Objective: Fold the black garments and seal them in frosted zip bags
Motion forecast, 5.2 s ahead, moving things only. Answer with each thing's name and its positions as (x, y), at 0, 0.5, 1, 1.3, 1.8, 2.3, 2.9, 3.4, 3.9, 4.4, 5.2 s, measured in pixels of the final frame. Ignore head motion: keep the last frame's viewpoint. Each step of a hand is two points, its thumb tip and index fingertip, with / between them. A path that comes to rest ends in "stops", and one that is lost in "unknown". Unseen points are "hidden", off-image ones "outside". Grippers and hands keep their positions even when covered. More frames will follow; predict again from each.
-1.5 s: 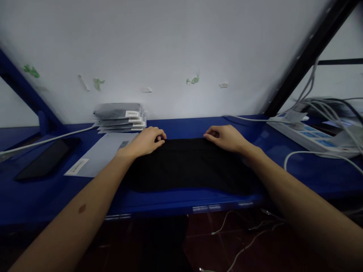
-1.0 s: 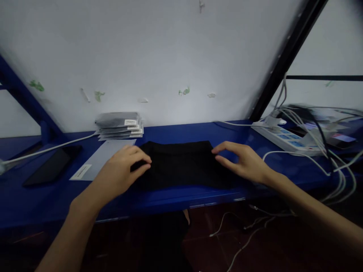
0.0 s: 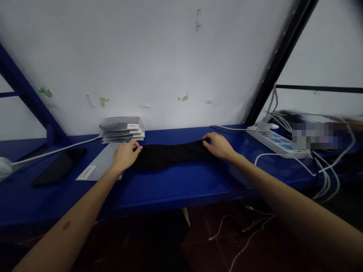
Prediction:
black garment: (175, 154) (174, 156) (175, 156) (174, 155) (174, 156) (176, 156) (176, 156) (175, 156) (177, 157) (177, 156) (167, 162)
left hand: (141, 146)/(138, 148) (141, 150)/(140, 151) (141, 151)/(141, 151) (141, 150)/(142, 151) (142, 151)/(142, 152) (143, 152)/(142, 151) (139, 153)/(142, 151) (141, 152)/(142, 152) (160, 154)/(161, 151) (187, 175)/(184, 171) (203, 198)/(195, 187)
right hand: (204, 142)/(202, 141) (205, 144)/(205, 145) (206, 144)/(207, 146) (207, 145)/(207, 146) (207, 144)/(208, 144) (208, 145)/(209, 144) (208, 145)/(209, 145) (207, 145)/(209, 147) (207, 144)/(208, 144) (209, 141)/(209, 142) (165, 134)/(165, 134)

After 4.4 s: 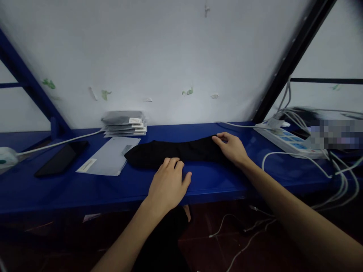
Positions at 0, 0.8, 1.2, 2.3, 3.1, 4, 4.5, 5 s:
black garment: (179, 152) (169, 157) (167, 158) (194, 157) (192, 158) (192, 158) (194, 158) (210, 173)
frosted zip bag: (111, 156) (111, 156) (111, 156) (111, 156) (121, 152) (162, 143) (161, 144) (160, 146)
left hand: (189, 171)/(185, 167) (205, 195)/(196, 184) (205, 194)/(198, 186) (183, 169)/(183, 168) (132, 161)/(130, 159) (166, 150)/(165, 151) (167, 150)/(166, 152) (167, 150)/(168, 152)
right hand: (213, 138)/(213, 138) (167, 128)/(167, 128) (165, 151)/(160, 144) (198, 144)/(202, 144) (199, 144)/(203, 147) (199, 144)/(202, 147) (200, 142)/(202, 148) (202, 155)/(202, 156)

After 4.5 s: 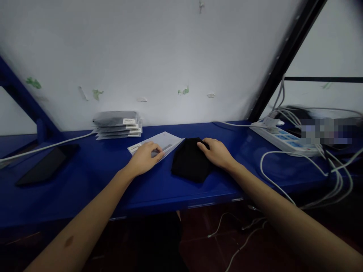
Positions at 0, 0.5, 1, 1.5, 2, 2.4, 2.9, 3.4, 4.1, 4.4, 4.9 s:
black garment: (192, 159) (209, 175) (171, 161) (165, 157) (174, 152) (170, 151) (169, 147) (168, 148) (168, 143) (167, 150) (168, 148)
frosted zip bag: (157, 147) (158, 148) (150, 146) (157, 143) (157, 138) (164, 137) (160, 139) (165, 138) (163, 137) (165, 140) (167, 143)
left hand: (164, 153)/(163, 155) (164, 153)/(165, 155) (161, 157)/(164, 158) (157, 147)/(160, 150) (167, 149)/(168, 149) (156, 152)/(157, 154) (160, 154)/(164, 152) (159, 154)/(163, 152) (156, 151)/(162, 148) (151, 149)/(156, 150) (152, 153)/(153, 146)
right hand: (198, 143)/(200, 149) (200, 157)/(201, 158) (172, 149)/(166, 145) (166, 159)/(162, 159) (163, 156)/(162, 159) (167, 147)/(166, 150) (166, 149)/(164, 152) (172, 147)/(169, 149) (163, 151)/(160, 155) (177, 148)/(173, 137) (179, 151)/(173, 141)

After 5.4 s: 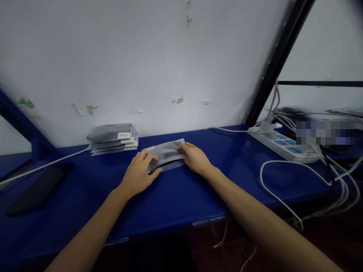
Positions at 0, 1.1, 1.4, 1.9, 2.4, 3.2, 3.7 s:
black garment: (167, 156) (173, 158) (171, 161) (161, 169) (150, 179) (148, 185) (149, 187)
frosted zip bag: (167, 155) (169, 154) (166, 153) (169, 151) (144, 179) (146, 182) (149, 187)
left hand: (158, 168)/(158, 161) (165, 167)/(159, 169) (161, 165)/(162, 167) (153, 159)/(154, 163) (163, 172)/(167, 170) (157, 168)/(158, 164) (138, 160)/(137, 162)
right hand: (184, 157)/(177, 151) (187, 152)/(182, 152) (172, 166)/(168, 157) (186, 146)/(186, 147) (183, 156)/(178, 152) (191, 152)/(192, 153) (191, 152)/(191, 152)

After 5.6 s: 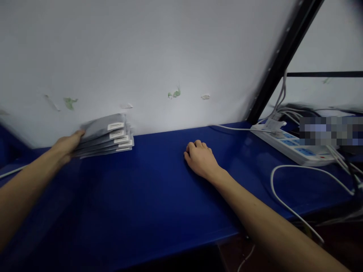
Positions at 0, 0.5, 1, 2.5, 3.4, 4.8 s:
frosted zip bag: hidden hidden hidden (193, 118) (194, 118) (143, 190)
right hand: (187, 152)/(188, 151) (185, 152)/(187, 150) (185, 152)/(187, 150) (188, 155)/(189, 153) (207, 131)/(217, 118) (150, 158)/(156, 159)

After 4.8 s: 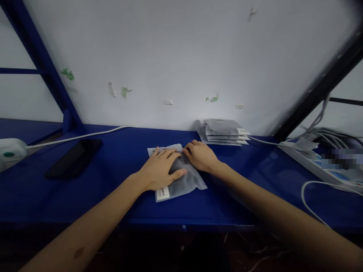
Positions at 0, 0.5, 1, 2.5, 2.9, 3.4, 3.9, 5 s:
black garment: (179, 174) (179, 173) (178, 172) (172, 173) (172, 170) (171, 170) (172, 170) (178, 171)
frosted zip bag: (176, 173) (177, 172) (176, 172) (170, 171) (170, 169) (170, 169) (170, 169) (176, 170)
left hand: (186, 171)/(183, 156) (188, 172)/(182, 152) (188, 172)/(184, 154) (181, 165)/(181, 153) (181, 166)/(180, 152) (181, 165)/(179, 152) (181, 164)/(178, 152) (186, 167)/(184, 152)
right hand: (184, 148)/(186, 151) (186, 150)/(189, 155) (205, 180)/(206, 184) (202, 152)/(202, 149) stops

